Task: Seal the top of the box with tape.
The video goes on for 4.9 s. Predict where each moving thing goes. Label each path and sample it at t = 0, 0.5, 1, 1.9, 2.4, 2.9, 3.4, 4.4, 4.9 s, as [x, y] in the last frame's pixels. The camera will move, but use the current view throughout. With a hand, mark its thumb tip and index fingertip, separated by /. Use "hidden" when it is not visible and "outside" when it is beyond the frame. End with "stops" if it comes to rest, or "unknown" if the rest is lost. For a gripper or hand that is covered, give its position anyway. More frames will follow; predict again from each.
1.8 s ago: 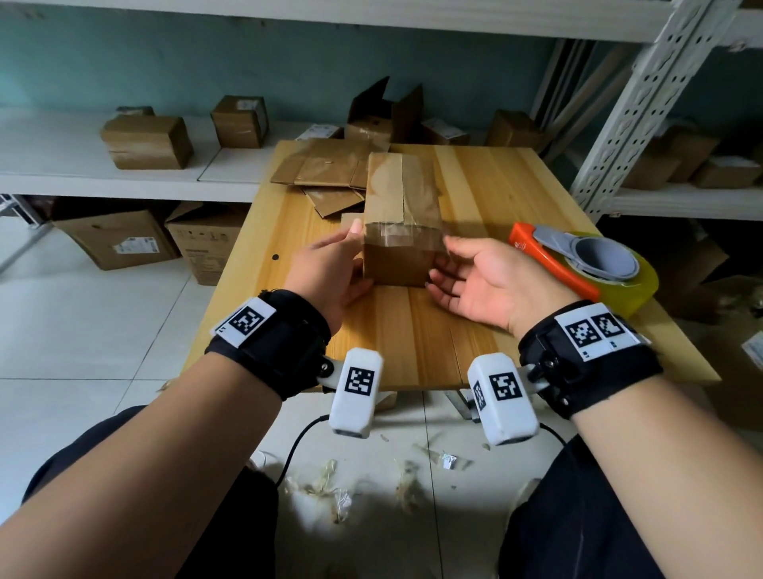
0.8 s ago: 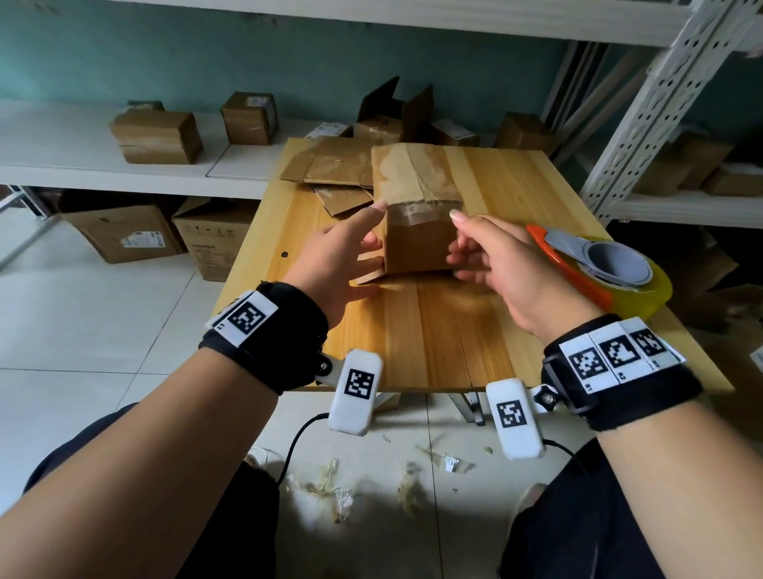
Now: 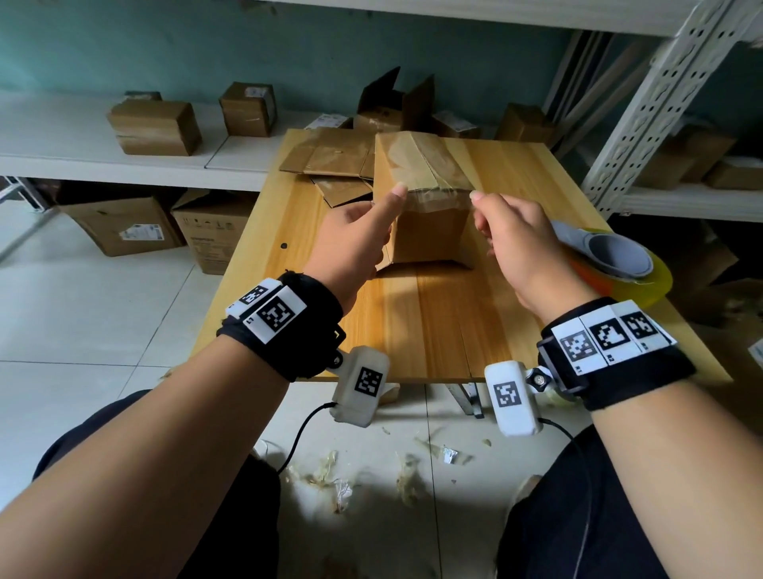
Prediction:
left hand: [403, 182]/[396, 223] [407, 188]/[400, 222] [406, 190]/[391, 220] [389, 190]/[381, 221] [394, 190]/[399, 223] [384, 217]/[384, 191] [405, 217]/[382, 200] [416, 197]/[406, 226] [400, 202]/[397, 222]
right hand: [476, 189]/[480, 229] [477, 186]/[479, 224] [480, 188]/[481, 223] [468, 194]/[467, 231] [467, 199]/[448, 225] [478, 206]/[466, 195] [444, 221]/[461, 201] [462, 204]/[453, 223] [466, 204]/[457, 222]

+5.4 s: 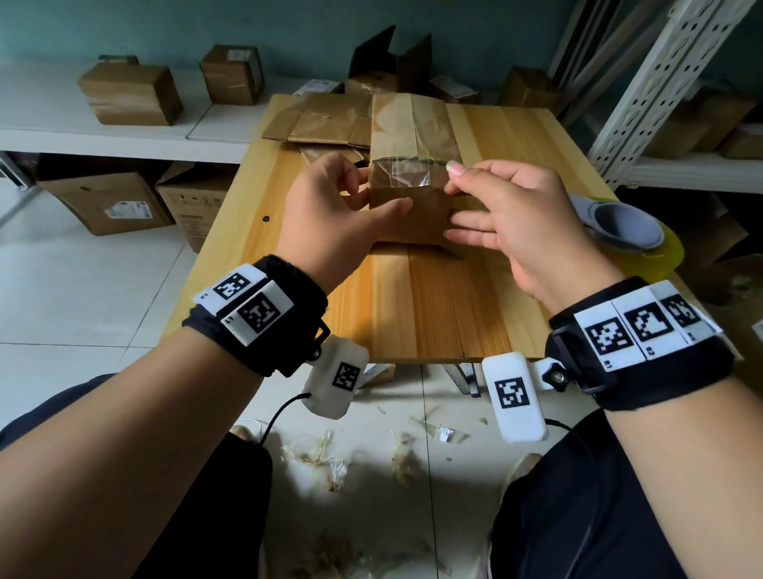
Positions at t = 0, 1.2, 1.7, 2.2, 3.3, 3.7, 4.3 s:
left hand: [405, 205]/[358, 193] [386, 177]/[379, 211] [387, 170]/[382, 191] [405, 195]/[372, 198] [369, 202]/[361, 199] [375, 210]/[362, 191] [382, 212]/[374, 202]

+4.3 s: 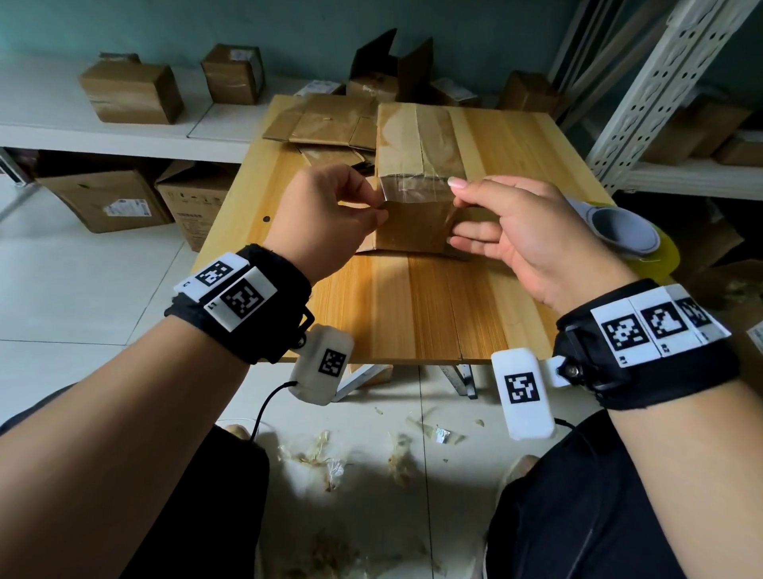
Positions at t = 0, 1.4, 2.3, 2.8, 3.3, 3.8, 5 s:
small brown cardboard box: [418, 180] [415, 184] [418, 194] [406, 207] [386, 215] [406, 206] [426, 166]
left hand: [382, 214]/[375, 204] [384, 192]/[373, 211] [402, 210]/[390, 168] [416, 180]/[399, 198] [365, 135]/[334, 128] [381, 145]/[353, 144] [424, 115]/[388, 118]
right hand: [452, 186]/[451, 202] [443, 202]/[451, 216] [427, 201]/[454, 155] [431, 210]/[434, 167] [429, 221]/[424, 194] [477, 145]/[457, 141] [443, 134]/[495, 97]

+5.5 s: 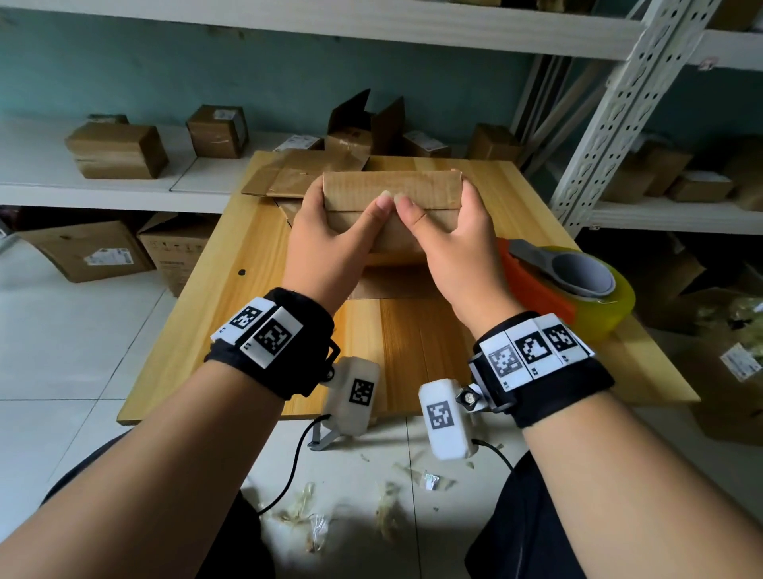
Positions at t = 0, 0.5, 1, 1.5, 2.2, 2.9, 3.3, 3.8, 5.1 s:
small brown cardboard box: [392, 229] [393, 238] [391, 239] [385, 254] [390, 260] [388, 264] stops
left hand: [387, 194]/[360, 187] [355, 195]/[337, 244] [366, 198]/[342, 244] [359, 206]/[316, 188] [359, 204]/[319, 187] [339, 203]/[331, 192] [360, 214]/[334, 195] [338, 195]/[346, 209] [309, 199]/[330, 207]
right hand: [404, 198]/[445, 175] [440, 198]/[449, 241] [415, 201]/[435, 247] [420, 213]/[442, 196] [421, 208]/[456, 187] [438, 212]/[456, 188] [424, 210]/[446, 191] [423, 208]/[437, 184] [414, 228]/[455, 271]

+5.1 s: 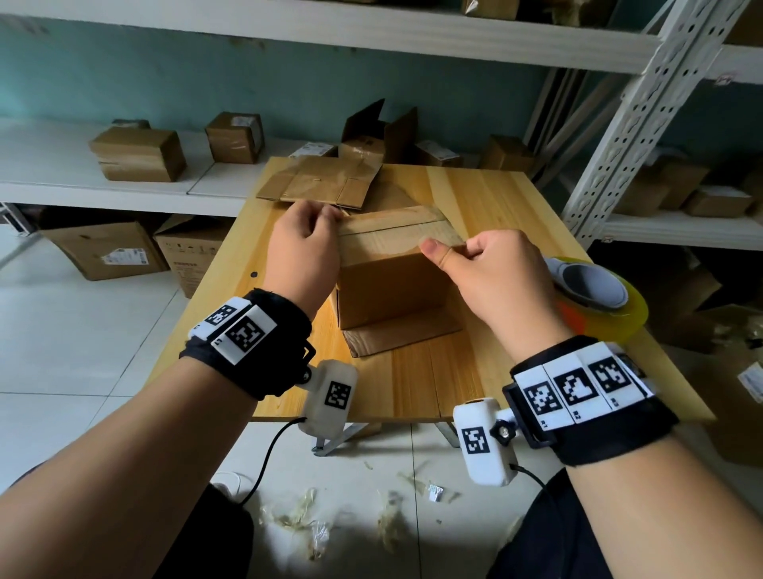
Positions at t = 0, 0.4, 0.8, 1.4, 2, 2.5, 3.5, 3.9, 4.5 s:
left hand: [322, 204]/[342, 212] [330, 201]/[347, 214] [332, 191]/[349, 216] [311, 184]/[340, 225] [385, 216]/[362, 218] [352, 199]/[352, 232] [404, 231]/[365, 219] [366, 212]/[365, 219] [391, 227]/[363, 194]
right hand: [425, 234]/[465, 278] [428, 235]/[457, 248] [409, 237]/[444, 190] [425, 215]/[456, 187] [435, 224]/[461, 197] [419, 217]/[452, 183] [420, 237]/[456, 210] [412, 235]/[454, 215] [430, 218]/[435, 228]

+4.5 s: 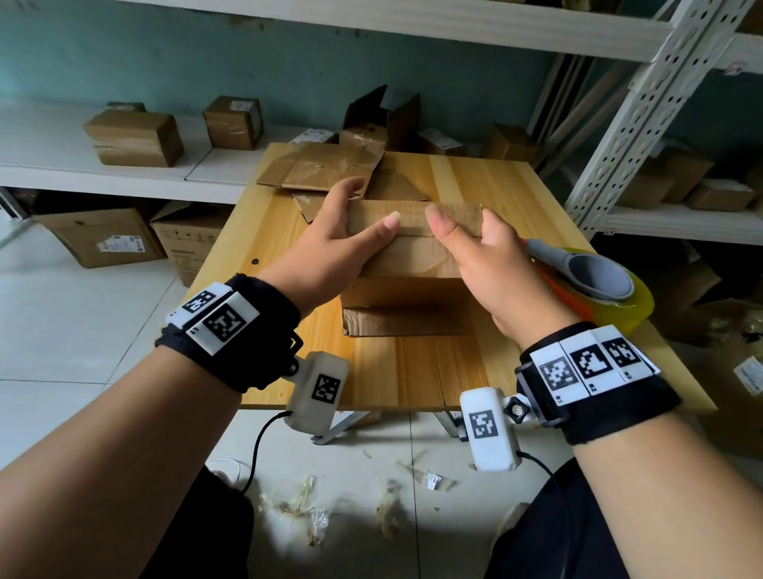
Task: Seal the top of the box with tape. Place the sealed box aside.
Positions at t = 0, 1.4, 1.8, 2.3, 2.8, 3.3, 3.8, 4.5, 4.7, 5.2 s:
small brown cardboard box: [409, 261] [399, 200] [394, 236] [393, 236] [395, 236] [398, 240] [398, 248] [522, 51] [525, 108] [514, 143]
left hand: [398, 214]/[369, 180] [325, 250]/[342, 172] [324, 240]/[332, 192] [294, 190]/[308, 183] [291, 184]/[311, 204] [301, 182]/[347, 239] [304, 169]/[355, 260] [469, 21]/[483, 33] [484, 98]/[492, 102] [485, 130]/[490, 132]
right hand: [437, 205]/[442, 216] [447, 257]/[466, 181] [456, 249]/[490, 187] [500, 229]/[508, 184] [466, 242]/[474, 201] [428, 284]/[459, 245] [422, 302]/[441, 281] [597, 11]/[552, 32] [569, 88]/[549, 106] [545, 140]/[535, 158]

